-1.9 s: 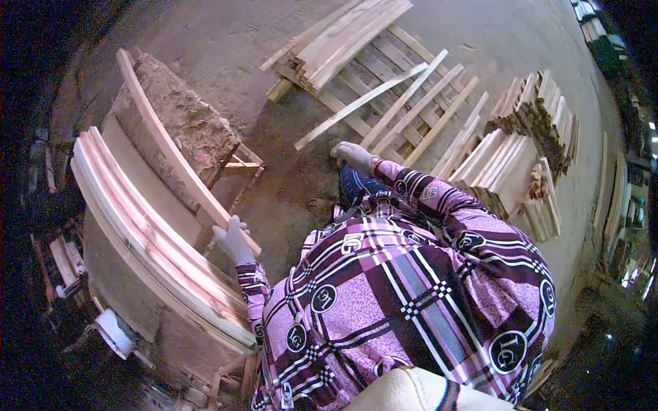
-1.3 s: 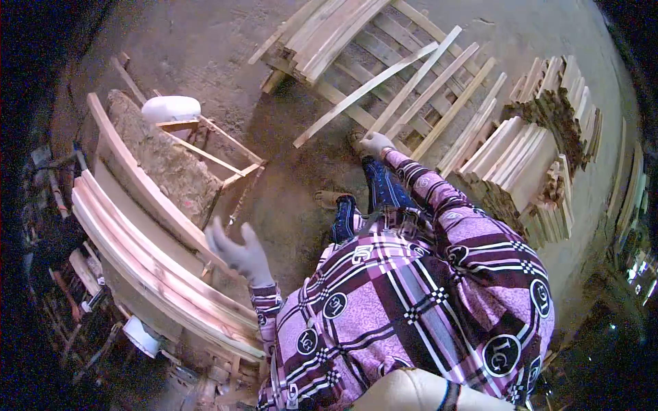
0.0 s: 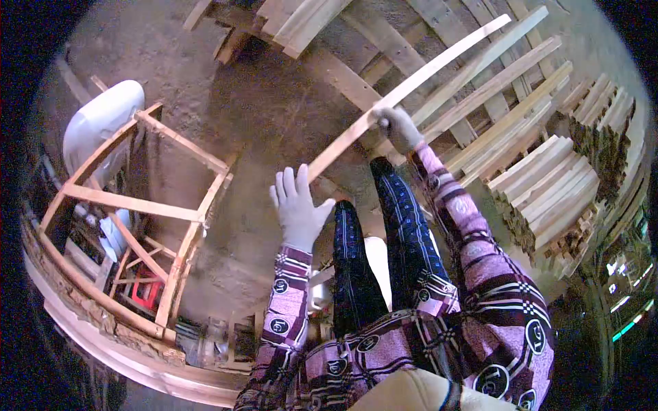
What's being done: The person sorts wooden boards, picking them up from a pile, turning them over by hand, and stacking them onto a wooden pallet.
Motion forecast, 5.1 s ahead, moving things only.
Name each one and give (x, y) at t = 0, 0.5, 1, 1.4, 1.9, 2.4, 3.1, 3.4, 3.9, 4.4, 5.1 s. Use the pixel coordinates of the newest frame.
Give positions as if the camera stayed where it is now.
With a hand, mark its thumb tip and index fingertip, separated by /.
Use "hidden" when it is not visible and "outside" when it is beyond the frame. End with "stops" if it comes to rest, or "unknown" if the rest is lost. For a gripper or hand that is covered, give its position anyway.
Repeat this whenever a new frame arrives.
pale wooden board: (396, 96) (400, 104) (405, 86) (163, 124) (105, 202) (111, 237) (187, 217) (208, 232) (158, 254) (128, 249) (143, 245)
pale wooden board: (468, 70) (460, 79) (466, 96) (484, 32) (108, 143) (149, 229) (194, 206) (212, 221) (162, 242) (129, 236) (147, 234)
left hand: (328, 200)/(302, 168) (330, 227)/(319, 210) (333, 238)/(323, 225) (297, 223)/(291, 218) (243, 188)/(225, 188) (241, 211)/(232, 191) (263, 209)/(262, 193) (294, 233)/(294, 216) (287, 253)/(282, 232) (291, 223)/(282, 210) (283, 230)/(259, 238)
right hand: (378, 110)/(377, 112) (416, 105)/(435, 110) (435, 117)/(436, 110) (446, 61)/(446, 57) (183, 147)/(186, 128) (209, 208)/(204, 201) (204, 196)/(204, 196) (205, 195)/(206, 194) (193, 200)/(196, 199) (167, 232)/(159, 198) (186, 217)/(189, 214)

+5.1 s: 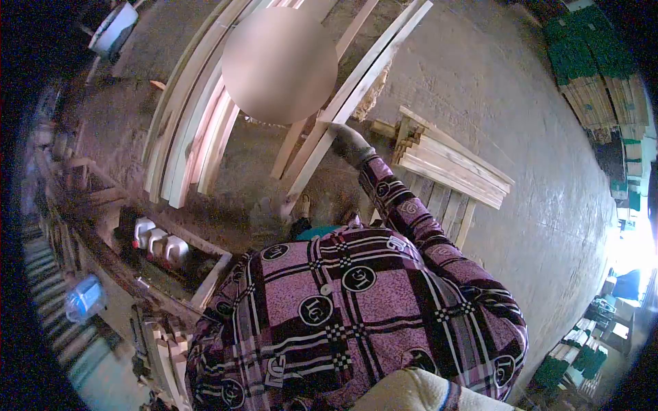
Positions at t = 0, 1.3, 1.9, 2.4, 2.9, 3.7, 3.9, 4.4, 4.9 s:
pinkish wooden board: (344, 41) (344, 41) (344, 41) (344, 41) (344, 41) (344, 41) (344, 41) (364, 17) (393, 63)
pale wooden board: (347, 90) (336, 71) (334, 77) (331, 76) (284, 70) (255, 52) stops
pale wooden board: (355, 99) (343, 79) (341, 84) (339, 83) (295, 78) (266, 56) stops
left hand: (290, 209)/(270, 189) (343, 109)/(326, 82) (337, 106)/(320, 88) (333, 103)/(316, 90) (301, 90)/(280, 85) (262, 70)/(258, 57) (265, 77)/(261, 61) (308, 122)/(293, 98) (305, 132)/(296, 127)
right hand: (334, 126)/(325, 126) (360, 92)/(357, 85) (343, 71)/(345, 66) (391, 146)/(389, 147) (376, 145)/(371, 146) (378, 169)/(376, 168) (381, 176)/(380, 175) (377, 186)/(374, 187) (407, 189)/(401, 187)

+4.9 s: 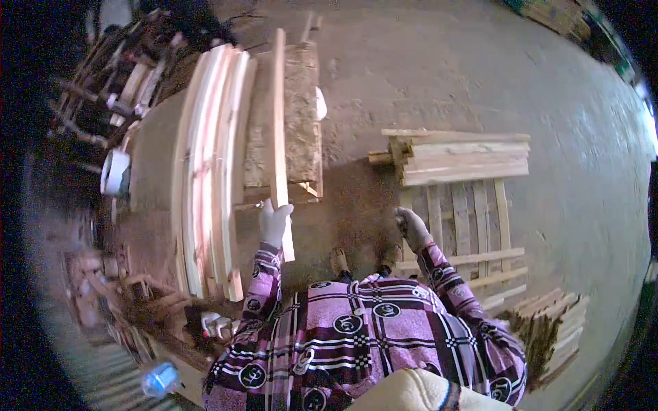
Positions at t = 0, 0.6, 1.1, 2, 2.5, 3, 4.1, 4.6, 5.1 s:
pinkish wooden board: (279, 144) (483, 197) (463, 239) (441, 277) (431, 256) (419, 261) (430, 257) (441, 258) (433, 270)
pale knotted wooden board: (463, 259) (463, 259) (463, 259) (440, 280) (423, 258) (409, 267) (424, 263) stops
left hand: (291, 205)/(284, 202) (390, 240)/(385, 226) (420, 249)/(418, 239) (375, 267)/(372, 263) (366, 251)/(359, 249) (346, 248)/(339, 254) (354, 266)/(348, 260) (362, 257)/(361, 245) (354, 263)/(359, 252)
right hand: (404, 208)/(399, 209) (419, 205)/(418, 203) (440, 241)/(438, 247) (430, 272)/(437, 286) (411, 252)/(406, 257) (426, 259)/(422, 263) (424, 249)/(419, 254) (431, 250)/(428, 254) (434, 258)/(430, 265)

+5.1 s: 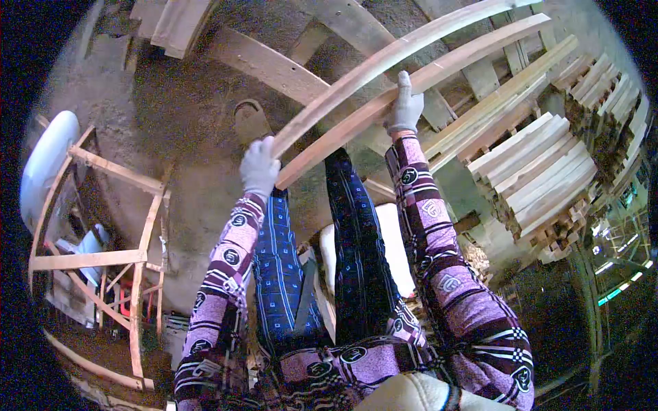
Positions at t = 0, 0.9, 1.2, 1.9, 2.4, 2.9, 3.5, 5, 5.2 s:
pinkish wooden board: (411, 84) (456, 82) stops
pale knotted wooden board: (380, 62) (417, 33) stops
bunch of wooden boards: (185, 23) (185, 23) outside outside outside stops
tan wooden board: hidden hidden hidden hidden outside outside (445, 9) (478, 28) (475, 45)
left hand: (274, 160)/(269, 139) (139, 27)/(133, 31) (215, 21)/(182, 10) (299, 88)/(273, 55) (160, 50)/(143, 47) (289, 85)/(270, 70) (302, 123)/(288, 107) (193, 47)/(186, 32) (212, 102)/(207, 87)
right hand: (405, 76)/(402, 81) outside (247, 8)/outside (303, 89)/(315, 82) (311, 28)/(340, 15) (327, 26)/(332, 21) (370, 94)/(388, 78) (370, 85)/(393, 83) (378, 81)/(401, 81)

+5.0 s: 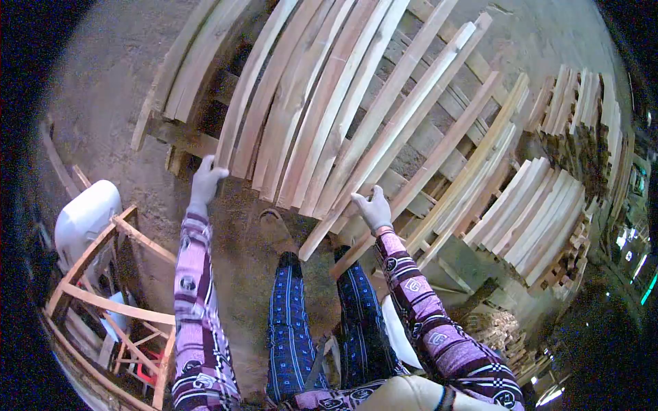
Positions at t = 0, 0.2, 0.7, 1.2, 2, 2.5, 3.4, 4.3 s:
pale knotted wooden board: (389, 134) (389, 134) (389, 134) (389, 134) (381, 168) (373, 176) (365, 184) (367, 180)
tan wooden board: (409, 132) (412, 159) stops
pale wooden board: (247, 72) (253, 102) (355, 147) (387, 157) (365, 154) (362, 161) (358, 171) (355, 173)
left hand: (224, 171)/(218, 158) (243, 216)/(239, 205) (324, 250)/(308, 228) (348, 248)/(335, 230) (328, 226)/(319, 208) (326, 230)/(318, 218) (323, 232)/(322, 226) (322, 242)/(319, 234)
right hand: (354, 194)/(374, 187) (359, 190)/(380, 185) (350, 184)/(377, 186) (374, 193)/(388, 190) (371, 178)/(386, 181) (371, 186)/(372, 189) (374, 165)/(380, 167) (369, 162)/(380, 164)

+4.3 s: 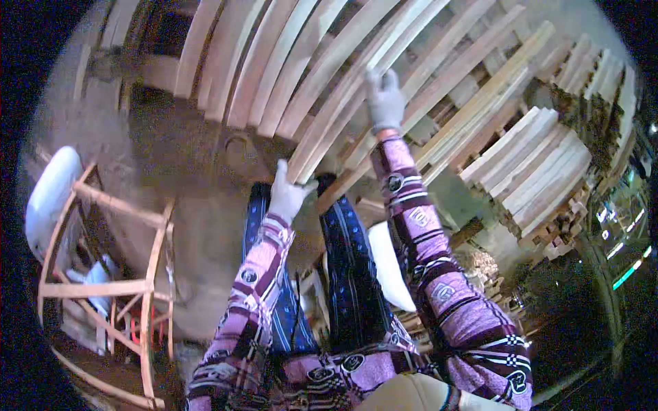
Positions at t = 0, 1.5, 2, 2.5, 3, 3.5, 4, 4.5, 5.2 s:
pale knotted wooden board: (360, 95) hidden hidden outside (120, 374) (101, 334) (147, 376) (144, 379) (125, 353)
pale wooden board: (347, 84) (488, 334) (81, 368) (119, 406) hidden (58, 285) (115, 337) (121, 349) (112, 333)
left hand: (301, 171)/(297, 160) (291, 387)/(228, 361) (200, 367)/(175, 368) (205, 384)/(188, 381) (139, 299)/(118, 282) (157, 279)/(131, 272) (173, 354)/(152, 315) (181, 368)/(150, 329) (192, 351)/(168, 327)
right hand: (366, 71)/(379, 76) (448, 161)/(434, 142) (358, 89)/(324, 81) (251, 363)/(234, 367) (215, 364)/(214, 343) (222, 318)/(194, 283) (246, 347)/(238, 316) (251, 351)/(247, 321) (243, 281)/(236, 262)

